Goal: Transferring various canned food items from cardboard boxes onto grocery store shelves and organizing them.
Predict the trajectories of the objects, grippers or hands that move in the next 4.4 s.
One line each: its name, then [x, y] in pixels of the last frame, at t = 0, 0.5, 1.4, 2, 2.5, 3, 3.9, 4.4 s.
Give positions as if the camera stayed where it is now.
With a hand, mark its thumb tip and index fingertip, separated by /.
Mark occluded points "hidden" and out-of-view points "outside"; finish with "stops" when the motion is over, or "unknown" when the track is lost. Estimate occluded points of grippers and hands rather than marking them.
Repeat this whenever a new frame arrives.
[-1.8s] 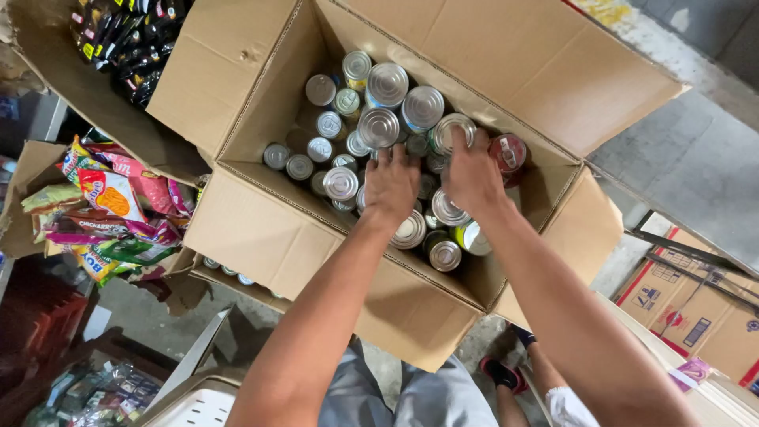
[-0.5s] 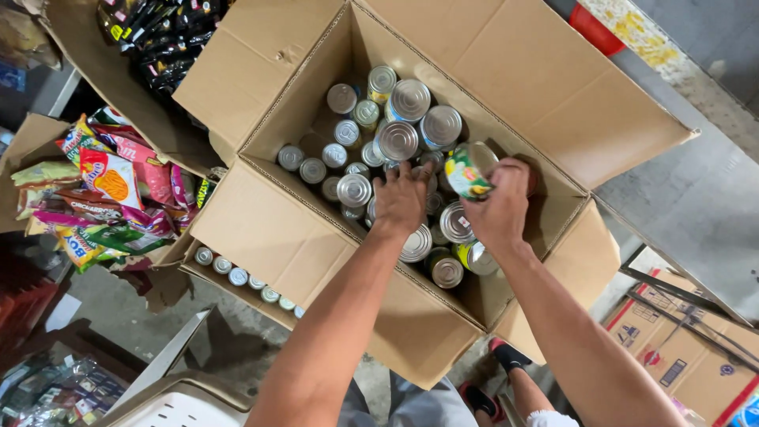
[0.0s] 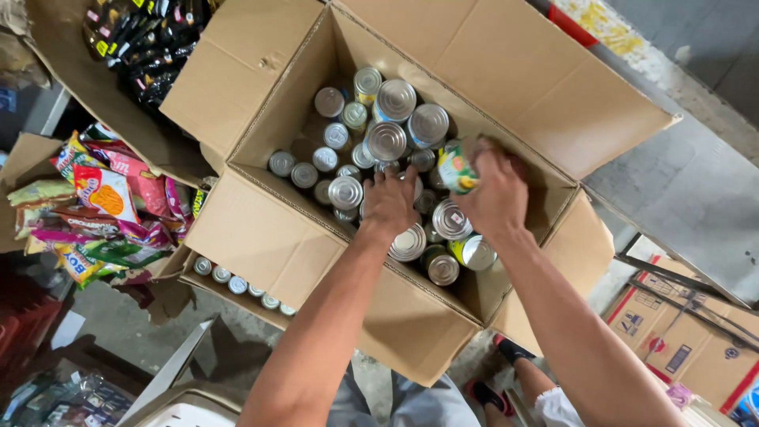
green and yellow fruit can: [460, 166] [443, 163] [432, 172] [445, 164] stops
large blue and yellow can: [384, 141] [390, 135] [339, 116] [411, 137] [404, 134] stops
large blue and yellow can: [427, 125] [427, 125] [441, 127] [440, 117] stops
left hand: [406, 205]/[411, 164] [407, 155]/[377, 109] [346, 126]/[310, 102] [402, 146]/[383, 116] [288, 102]/[269, 71] unknown
right hand: [455, 191]/[479, 144] [430, 205]/[447, 168] [416, 135]/[456, 121] [426, 143]/[446, 127] [423, 91]/[280, 78] outside [38, 415]/outside [344, 246]/[362, 215]

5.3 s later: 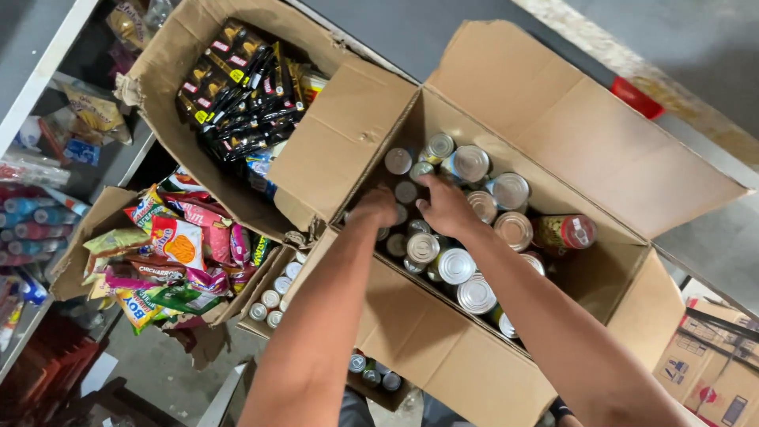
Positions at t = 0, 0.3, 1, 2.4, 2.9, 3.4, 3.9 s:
right hand: [419, 203]/[416, 177] [419, 202]/[398, 179] [414, 202]/[390, 179] unknown

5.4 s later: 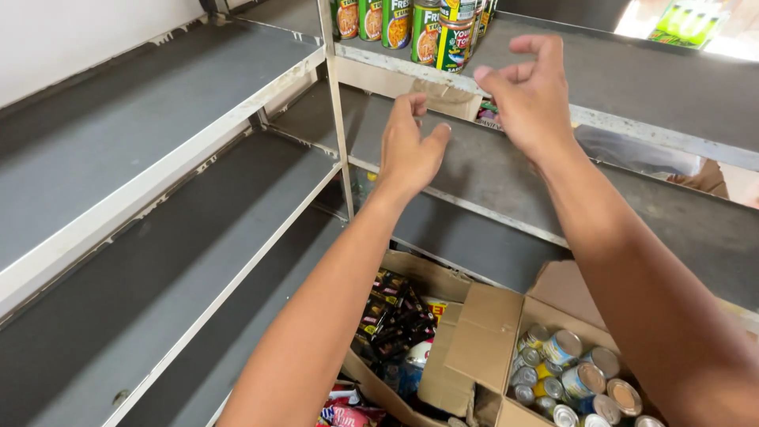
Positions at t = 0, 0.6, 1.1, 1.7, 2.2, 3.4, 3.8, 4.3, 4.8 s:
green Young's Town sardine can: [458, 9] [466, 1] [465, 3] [511, 3] [452, 18] outside outside outside outside
Young's Town can with red logo: [453, 46] [453, 46] [449, 50] [448, 44] [370, 72] outside outside outside outside
left hand: [445, 126]/[420, 95] [463, 53]/[439, 12] [470, 55]/[441, 27] [470, 54]/[434, 43] [392, 83]/[356, 51] outside outside outside outside
right hand: [479, 77]/[513, 48] [445, 6]/outside [448, 8]/outside outside [480, 2]/[433, 21] outside outside outside outside

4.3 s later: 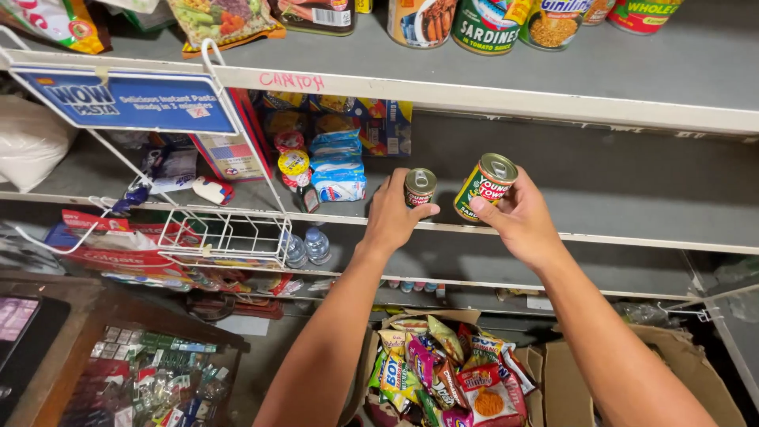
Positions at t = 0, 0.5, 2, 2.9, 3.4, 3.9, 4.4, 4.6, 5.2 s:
green Young's Town sardine can: [485, 187] [479, 177] [429, 162] [407, 171] [409, 172] [411, 171] [418, 171] [423, 173] [442, 168]
Young's Town can with red logo: [419, 190] [438, 190] [412, 194] [405, 202] [407, 204] [407, 203] [411, 204] [415, 206] [432, 200]
left hand: [437, 209]/[413, 179] [452, 210]/[433, 180] [423, 215]/[407, 181] [411, 206]/[394, 172] [415, 201]/[398, 176] [414, 201]/[401, 176] [417, 201]/[404, 179] [428, 208]/[405, 177] [448, 248]/[441, 239]
right hand: [476, 201]/[483, 172] [471, 188]/[483, 161] [429, 167]/[443, 139] [407, 200]/[415, 167] [407, 212]/[414, 180] [407, 218]/[410, 184] [411, 219]/[415, 182] [415, 218]/[417, 180] [464, 231]/[479, 197]

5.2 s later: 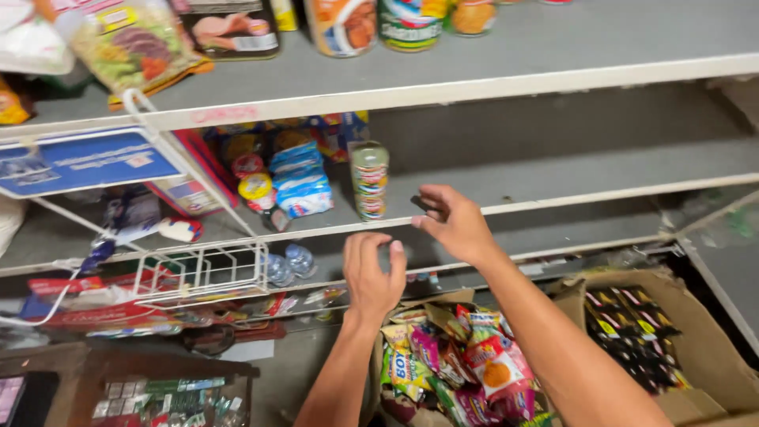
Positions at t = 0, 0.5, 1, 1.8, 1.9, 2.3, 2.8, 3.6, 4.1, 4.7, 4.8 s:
green Young's Town sardine can: hidden hidden hidden outside outside outside outside outside outside [529, 164] [504, 174]
Young's Town can with red logo: hidden hidden outside outside outside outside outside outside [702, 166] [493, 214] [481, 222]
left hand: [397, 244]/[387, 237] [719, 211]/[705, 201] outside outside outside outside outside outside outside [526, 232]/[491, 179] [510, 242]/[475, 196]
right hand: [414, 223]/[422, 186] [747, 213]/[752, 188] outside outside outside outside outside outside outside [513, 212]/[516, 141] [491, 222]/[494, 156]

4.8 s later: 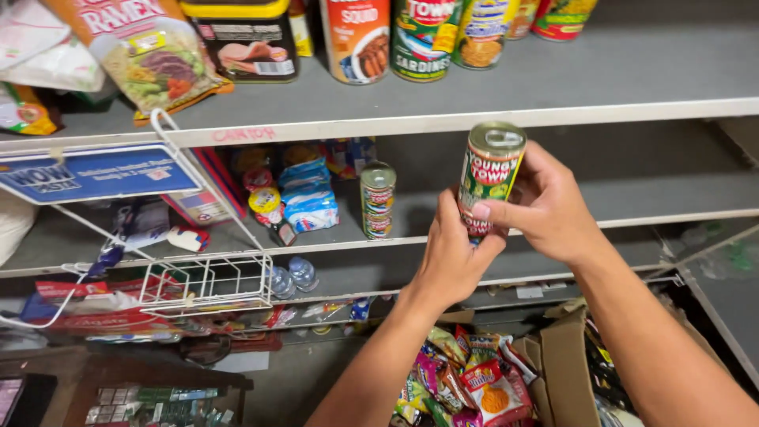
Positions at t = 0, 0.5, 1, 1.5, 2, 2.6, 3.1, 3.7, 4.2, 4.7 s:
green Young's Town sardine can: [378, 189] [378, 189] [378, 189] [364, 196] [378, 193] [376, 161] [375, 154] [374, 150] [369, 145] [362, 143]
Young's Town can with red logo: [378, 222] [378, 222] [378, 222] [368, 231] [378, 226] [377, 192] [376, 182] [376, 181] [372, 175] [366, 174]
green Young's Town sardine can: [491, 166] [429, 186] [414, 183] [411, 181] [379, 158] [369, 131] [365, 121] [365, 111] [361, 108] [355, 111]
Young's Town can with red logo: [479, 223] [429, 225] [414, 218] [409, 217] hidden hidden [365, 141] [366, 134] hidden hidden
left hand: [499, 234]/[469, 191] [436, 228]/[412, 196] [420, 231]/[389, 200] [383, 240]/[339, 193] [379, 234]/[359, 209] [376, 209]/[359, 177] [375, 209]/[355, 173] [364, 215]/[352, 184] [365, 208]/[355, 182] [361, 201]/[352, 166]
right hand: [478, 210]/[484, 151] [421, 223]/[424, 180] [410, 215]/[412, 186] [401, 223]/[409, 191] [377, 195]/[387, 165] [363, 179]/[377, 145] [362, 173]/[372, 144] [364, 169]/[374, 144] [359, 168]/[368, 143] [361, 163]/[366, 149]

